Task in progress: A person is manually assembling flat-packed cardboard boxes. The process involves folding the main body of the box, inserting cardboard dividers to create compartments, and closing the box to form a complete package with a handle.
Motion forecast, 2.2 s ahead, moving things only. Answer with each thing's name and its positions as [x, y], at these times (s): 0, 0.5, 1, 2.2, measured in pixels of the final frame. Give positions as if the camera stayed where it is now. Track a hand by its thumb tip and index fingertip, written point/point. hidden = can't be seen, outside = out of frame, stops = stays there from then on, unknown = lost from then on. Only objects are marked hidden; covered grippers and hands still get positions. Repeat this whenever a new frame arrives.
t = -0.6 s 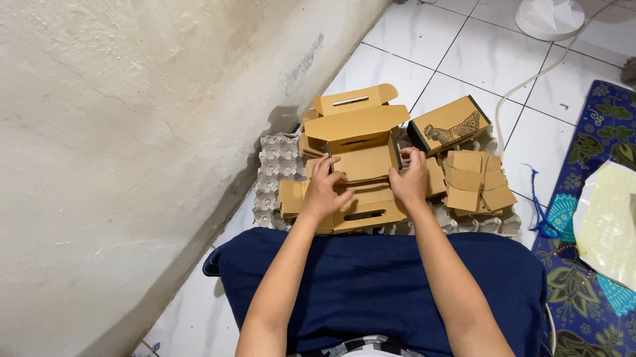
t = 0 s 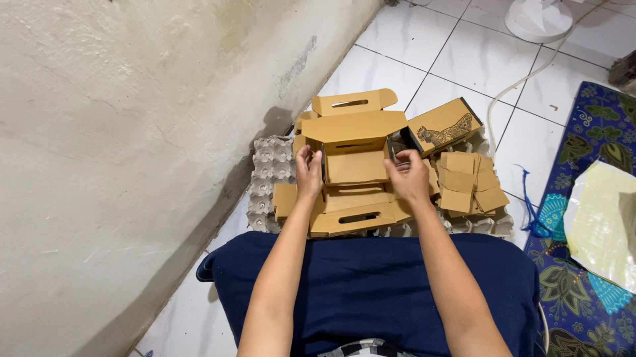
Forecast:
open brown cardboard box with handle lid: [355, 150] [355, 153] [355, 151] [359, 163]
closed cardboard box with chicken print: [443, 127] [441, 132] [439, 128] [390, 96]
left hand: [321, 150]/[306, 147] [322, 136]/[311, 141] [320, 146]/[313, 141] [322, 155]/[315, 144]
right hand: [385, 164]/[398, 159] [433, 133]/[471, 144] [430, 132]/[449, 141] [412, 111]/[415, 98]

